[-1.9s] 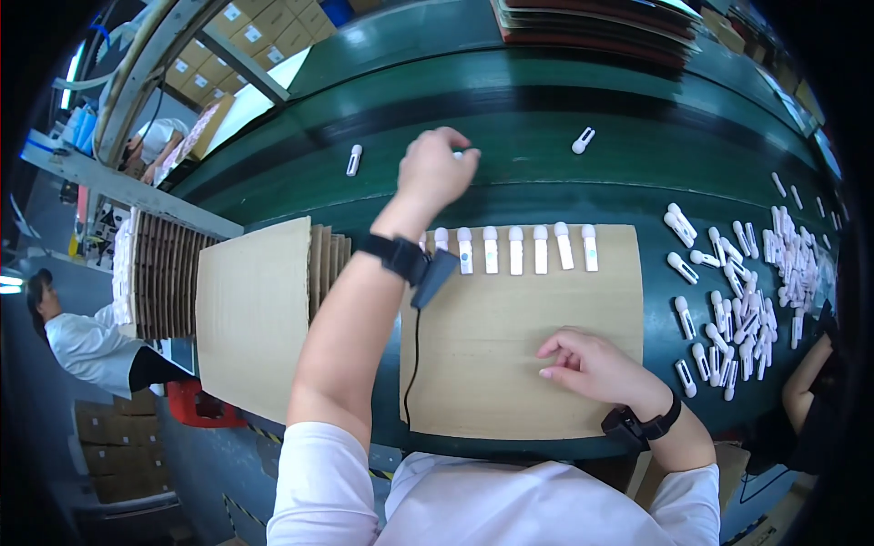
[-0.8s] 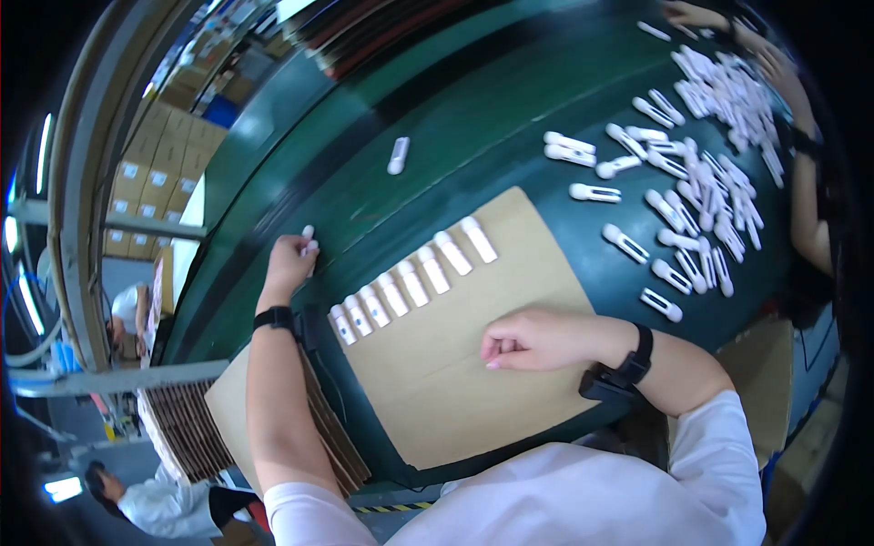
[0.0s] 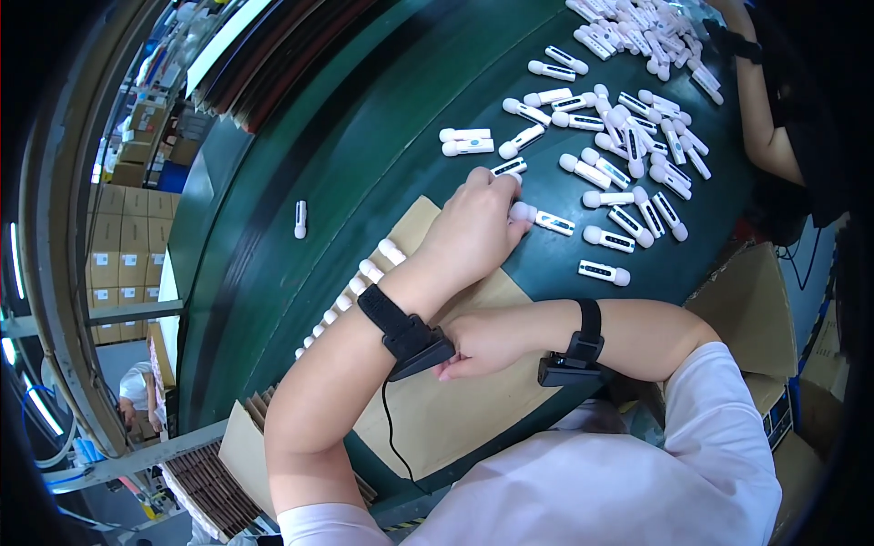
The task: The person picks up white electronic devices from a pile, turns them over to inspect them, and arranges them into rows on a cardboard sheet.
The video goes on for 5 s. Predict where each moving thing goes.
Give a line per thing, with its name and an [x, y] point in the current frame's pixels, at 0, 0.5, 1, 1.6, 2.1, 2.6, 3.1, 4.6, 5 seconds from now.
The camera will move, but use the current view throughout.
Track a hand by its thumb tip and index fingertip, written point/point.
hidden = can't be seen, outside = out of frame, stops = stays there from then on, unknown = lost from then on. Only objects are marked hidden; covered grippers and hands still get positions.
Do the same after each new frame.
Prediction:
white wand device: [300, 218] [300, 218] [300, 218] [264, 255] [341, 426] [380, 404] [381, 404] [385, 347] [425, 261]
left hand: [523, 220]/[515, 199] [355, 189]/[353, 185] [275, 232]/[268, 237] [281, 248]/[278, 244] [367, 409]/[359, 399] [397, 404]/[376, 389] [396, 407]/[380, 396] [431, 384]/[404, 360] [439, 386]/[419, 363]
right hand: [447, 379]/[449, 370] [425, 289]/[422, 291] [487, 165]/[482, 167] [451, 244]/[448, 241] [379, 416]/[353, 396] [408, 401]/[389, 391] [414, 400]/[385, 389] [418, 332]/[394, 325] [469, 262]/[456, 262]

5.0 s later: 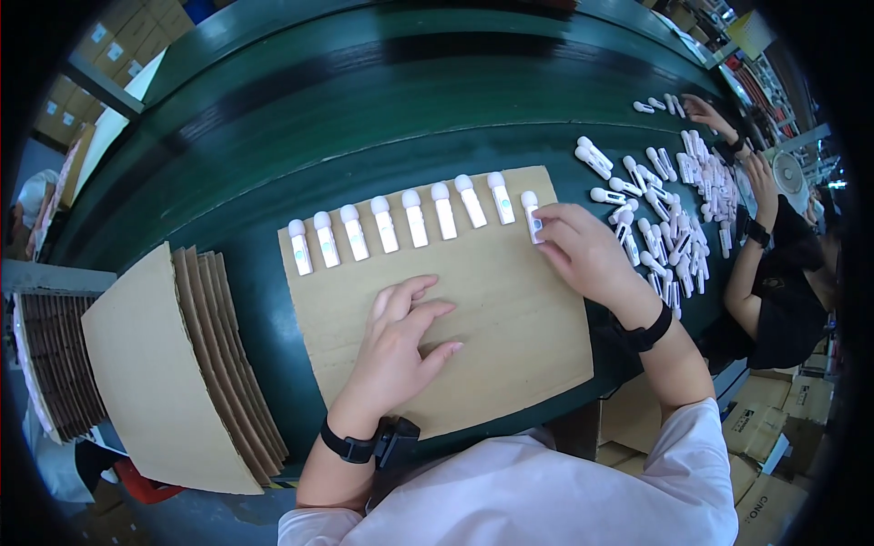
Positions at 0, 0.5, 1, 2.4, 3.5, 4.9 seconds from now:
white wand device: [533, 217] [527, 190] stops
white wand device: [593, 162] [593, 162] [594, 158] [410, 331] [417, 337] [432, 348]
white wand device: [595, 153] [595, 153] [599, 149] [489, 306] [497, 311] [477, 318]
left hand: [453, 346]/[449, 311] [451, 348]/[447, 313] [452, 345]/[448, 313] [422, 352]/[410, 319] [419, 349]/[411, 324] [441, 356]/[436, 335]
right hand: [548, 244]/[545, 236] [540, 217]/[539, 202] [605, 168]/[610, 148] [490, 323]/[484, 296] [486, 328]/[489, 301] [480, 328]/[477, 303]

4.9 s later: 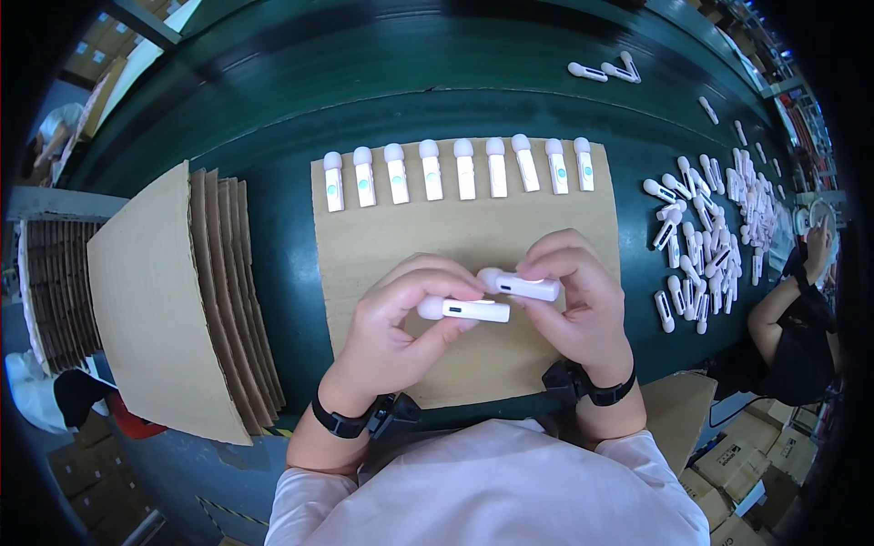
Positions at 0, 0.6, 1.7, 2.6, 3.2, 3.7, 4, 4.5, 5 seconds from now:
white wand device: [464, 310] [493, 367] hidden [347, 241] stops
white wand device: [519, 285] [490, 269] hidden [440, 276] hidden hidden hidden hidden hidden
white wand device: [587, 71] [587, 71] [587, 71] [587, 71] [587, 71] [587, 71] [587, 71] [390, 73] [361, 71]
white wand device: [619, 72] [619, 72] [619, 72] [619, 72] [619, 72] [619, 72] [619, 72] [449, 51] [644, 136]
white wand device: [630, 64] [630, 64] [630, 64] [630, 64] [630, 64] [630, 64] [630, 64] [647, 102] [657, 128]
left hand: [474, 319]/[472, 296] [485, 372]/[497, 365] [488, 393]/[504, 372] [420, 267]/[453, 266] unknown
right hand: [518, 296]/[521, 268] [503, 274]/[499, 245] [399, 263]/[378, 238] [482, 268]/[466, 244] unknown

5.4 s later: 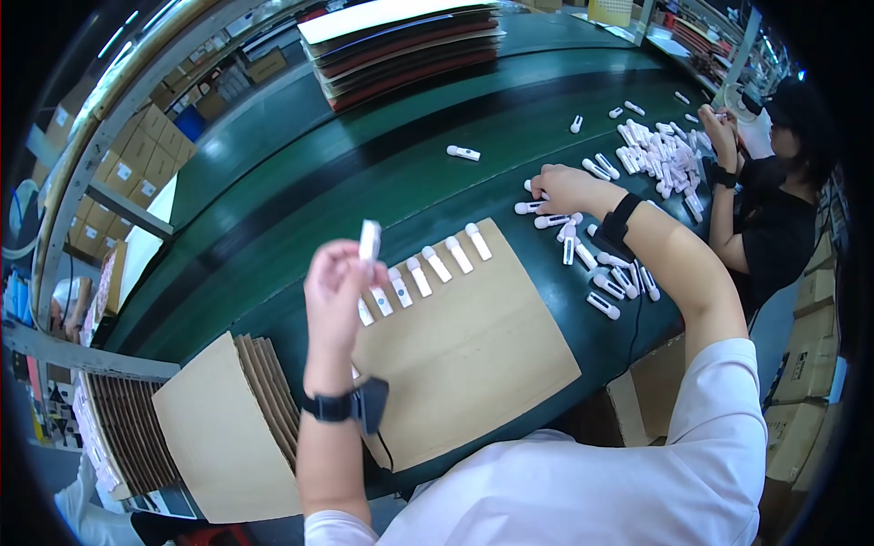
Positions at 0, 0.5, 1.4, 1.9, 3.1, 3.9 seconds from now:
white wand device: [369, 247] [387, 363] [364, 380] [376, 368] [383, 374] [417, 374]
white wand device: [463, 152] [448, 154] [423, 338] [410, 336] [415, 351] [419, 363]
left hand: [362, 262]/[360, 247] [396, 376]/[386, 360] [373, 389]/[359, 376] [393, 382]/[380, 363] [406, 390]/[394, 371] [425, 384]/[419, 368]
right hand: [542, 211]/[541, 197] [460, 170]/[462, 154] [434, 361]/[424, 343] [455, 358]/[446, 338] [453, 369]/[444, 351] [442, 376]/[423, 361]

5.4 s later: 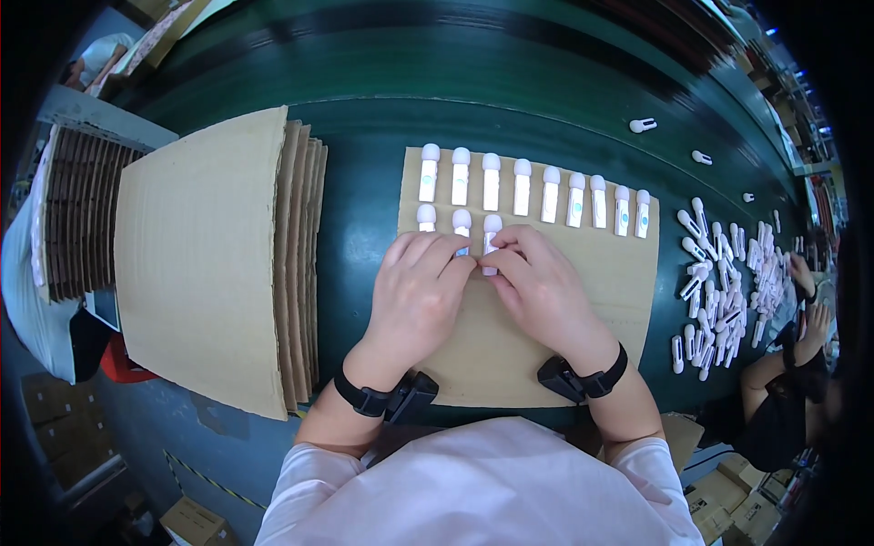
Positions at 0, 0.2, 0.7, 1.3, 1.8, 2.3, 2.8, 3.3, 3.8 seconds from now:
white wand device: [642, 124] [642, 124] [642, 124] [642, 124] [585, 101] [572, 236] [564, 320] [544, 319] [543, 321]
left hand: [461, 279]/[468, 265] [457, 271]/[463, 259] [424, 269]/[424, 247] [474, 331]/[474, 306] [484, 349]/[487, 323] [495, 336]/[498, 307] [528, 332]/[533, 300] stops
right hand: [498, 279]/[493, 265] [496, 275]/[491, 259] [496, 278]/[492, 256] [548, 251]/[548, 224] [593, 107]/[590, 90] [572, 256]/[559, 226] [548, 326]/[555, 299] stops

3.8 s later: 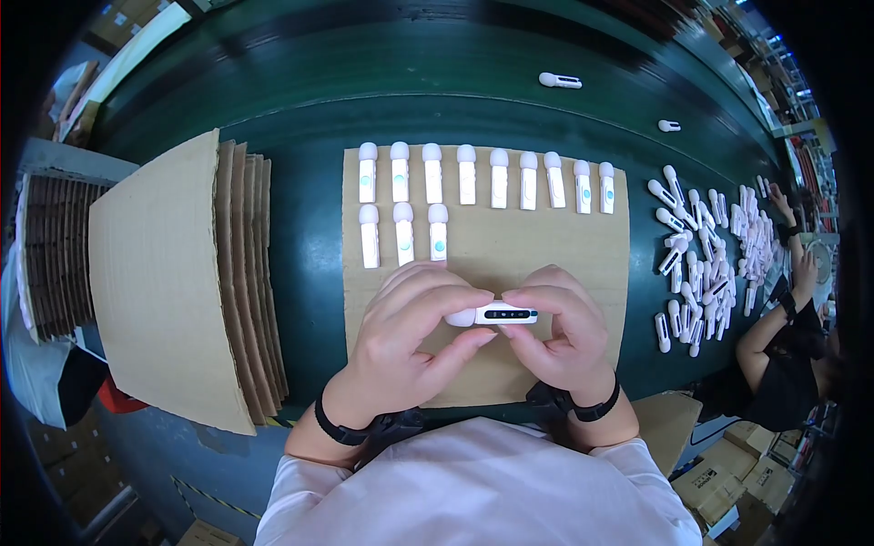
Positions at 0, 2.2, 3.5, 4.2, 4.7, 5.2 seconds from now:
white wand device: [492, 315] [470, 238] stops
white wand device: [560, 81] [466, 67] [489, 312] [505, 267] [499, 255] [498, 240]
right hand: [502, 324]/[508, 294] [485, 70]/[485, 60] [512, 323]/[515, 292] [522, 288]/[519, 270] [508, 292]/[504, 282] [527, 232]/[524, 209]

